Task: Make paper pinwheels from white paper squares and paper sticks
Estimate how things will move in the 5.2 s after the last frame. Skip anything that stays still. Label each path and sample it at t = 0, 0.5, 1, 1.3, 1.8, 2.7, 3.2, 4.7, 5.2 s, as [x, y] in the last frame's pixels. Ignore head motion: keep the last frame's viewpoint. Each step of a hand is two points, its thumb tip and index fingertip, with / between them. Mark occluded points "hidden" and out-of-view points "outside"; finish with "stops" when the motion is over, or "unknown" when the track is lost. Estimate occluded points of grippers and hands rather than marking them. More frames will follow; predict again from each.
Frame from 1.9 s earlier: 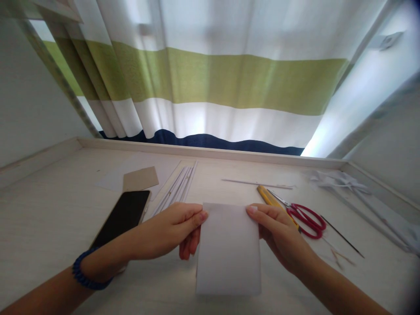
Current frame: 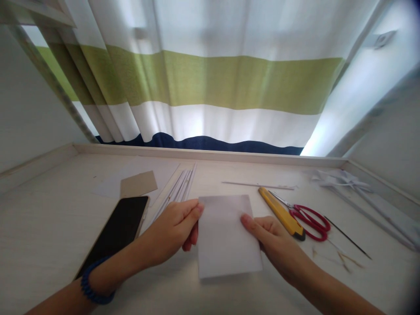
creased white paper square: [228, 236] [224, 226] [220, 223] [218, 220] [216, 216] [213, 212] [213, 208] [234, 232] [242, 244]
left hand: [205, 206]/[194, 237] [201, 200]/[191, 228] [199, 197]/[190, 222] [197, 195]/[188, 220] [195, 192]/[185, 218] [193, 191]/[181, 215] [190, 190]/[180, 213] [232, 282]/[235, 270] [235, 291]/[240, 292]
right hand: [241, 216]/[242, 249] [240, 214]/[236, 258] [238, 216]/[231, 262] [238, 223]/[235, 267] [237, 229]/[236, 265] [234, 231]/[238, 265] [230, 250]/[226, 249] unknown

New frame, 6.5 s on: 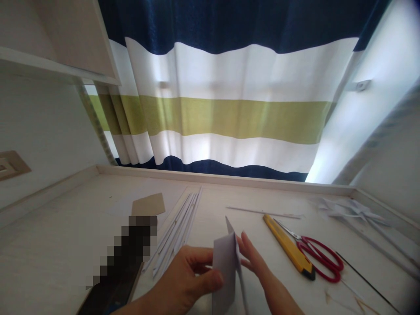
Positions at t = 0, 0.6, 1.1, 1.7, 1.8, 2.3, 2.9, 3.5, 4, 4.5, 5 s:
creased white paper square: [230, 267] [241, 225] [242, 220] [241, 215] [240, 211] [218, 243] [227, 258] [226, 297] [233, 293] outside outside
left hand: [230, 274]/[240, 286] [195, 217]/[196, 228] [195, 213]/[195, 225] [189, 207]/[194, 213] [187, 204]/[195, 209] [167, 189]/[178, 186] [171, 195]/[185, 199] [216, 266]/[214, 276] [230, 272]/[229, 282] [219, 271]/[215, 286] [217, 271]/[215, 285]
right hand: outside/[243, 236] [282, 220]/[284, 202] [295, 218]/[303, 210] [302, 220]/[307, 213] [303, 222]/[309, 218] [289, 256]/[289, 261] [266, 237]/[259, 225] [278, 244]/[262, 241] [250, 274]/[242, 282] [248, 275]/[238, 286] [261, 281]/[253, 292]

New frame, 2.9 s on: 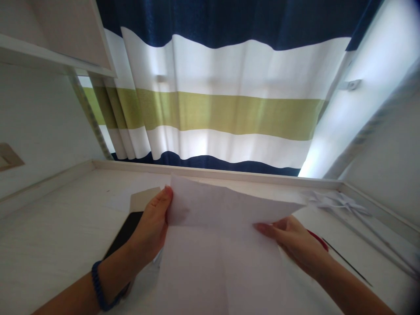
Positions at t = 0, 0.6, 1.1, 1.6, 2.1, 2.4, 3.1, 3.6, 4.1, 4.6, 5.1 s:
creased white paper square: [223, 241] [222, 274] [228, 269] [228, 294] [226, 293] [218, 282] [180, 249] [228, 279] [238, 303] [246, 302] [259, 303]
left hand: [171, 184]/[184, 189] [213, 248]/[211, 257] [226, 250]/[225, 260] [216, 250]/[212, 264] [215, 250]/[212, 263] [212, 246]/[208, 257] [191, 223]/[191, 233] [216, 242]/[220, 241] [221, 256]/[228, 269] [221, 262]/[228, 276] [220, 263]/[225, 278]
right hand: [259, 221]/[253, 213] [270, 228]/[256, 226] [244, 252]/[237, 259] [242, 253]/[233, 262] [254, 258]/[247, 268] [265, 256]/[260, 266] [272, 220]/[265, 218] [235, 245]/[230, 252] [230, 260]/[232, 262] [235, 262]/[235, 267] [247, 257]/[248, 263]

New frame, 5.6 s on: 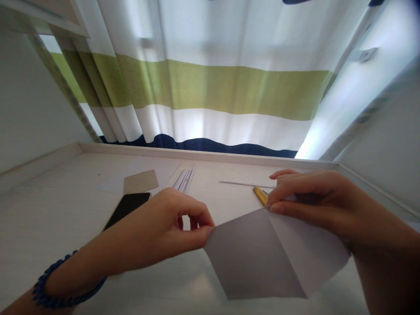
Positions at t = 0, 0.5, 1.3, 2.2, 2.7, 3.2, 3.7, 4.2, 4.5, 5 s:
creased white paper square: [279, 254] [289, 244] [225, 235] [220, 239] [198, 204] [221, 234] [225, 258] [228, 245] [244, 244] [275, 214]
left hand: [210, 230]/[212, 243] [199, 223]/[203, 231] [218, 212]/[221, 217] [209, 215]/[206, 223] [180, 193]/[184, 192] [206, 225]/[212, 233] [212, 231]/[213, 237] [211, 239]/[212, 244] [205, 232]/[206, 238] [177, 195]/[176, 197]
right hand: [274, 209]/[272, 210] [295, 200]/[291, 202] [235, 216]/[227, 221] [250, 222]/[243, 226] [262, 192]/[259, 193] [237, 226]/[226, 197] [233, 230]/[236, 243] [241, 239]/[245, 255] [253, 229]/[248, 239] [305, 194]/[301, 194]

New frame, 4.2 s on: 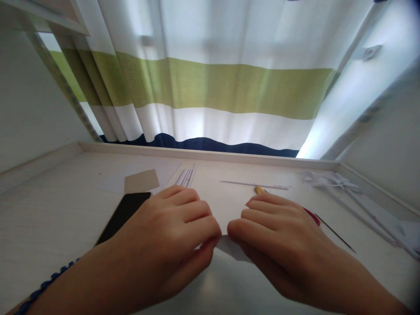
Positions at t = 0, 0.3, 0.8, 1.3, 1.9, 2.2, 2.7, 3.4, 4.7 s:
creased white paper square: [231, 247] [249, 245] [280, 215] [231, 230] [225, 231] [225, 226] [217, 212] [211, 205] [232, 240]
left hand: [214, 241]/[216, 245] [208, 233]/[209, 239] [179, 195]/[178, 197] [215, 214]/[222, 209] [219, 219]/[221, 224] [213, 215]/[217, 219] [202, 202]/[204, 204] [202, 197]/[204, 199] [215, 230]/[222, 234]
right hand: [244, 241]/[249, 256] [257, 231]/[252, 240] [310, 195]/[306, 195] [243, 213]/[233, 214] [240, 226]/[235, 230] [244, 218]/[242, 224] [254, 203]/[251, 208] [268, 191]/[257, 171] [242, 231]/[237, 241]

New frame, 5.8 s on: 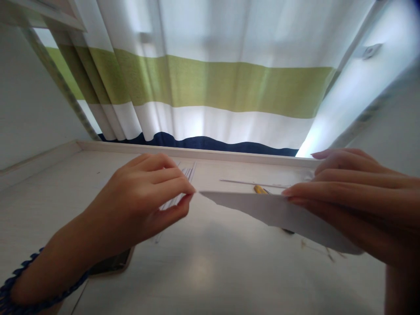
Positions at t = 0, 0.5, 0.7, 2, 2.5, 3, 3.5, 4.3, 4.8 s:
creased white paper square: [276, 212] [269, 173] [250, 174] [238, 175] [224, 228] [206, 184] [200, 167] [208, 165] [212, 173]
left hand: [183, 192]/[185, 192] [211, 207]/[218, 185] [212, 203]/[230, 197] [182, 177]/[184, 178] [201, 198]/[201, 178] [181, 160]/[179, 161] unknown
right hand: [314, 196]/[303, 196] [326, 170]/[325, 157] [299, 164]/[299, 165] [284, 165]/[273, 157] [262, 196]/[241, 181] [276, 167]/[251, 157] [238, 179]/[234, 167] [249, 173]/[247, 157] [255, 170]/[252, 163]

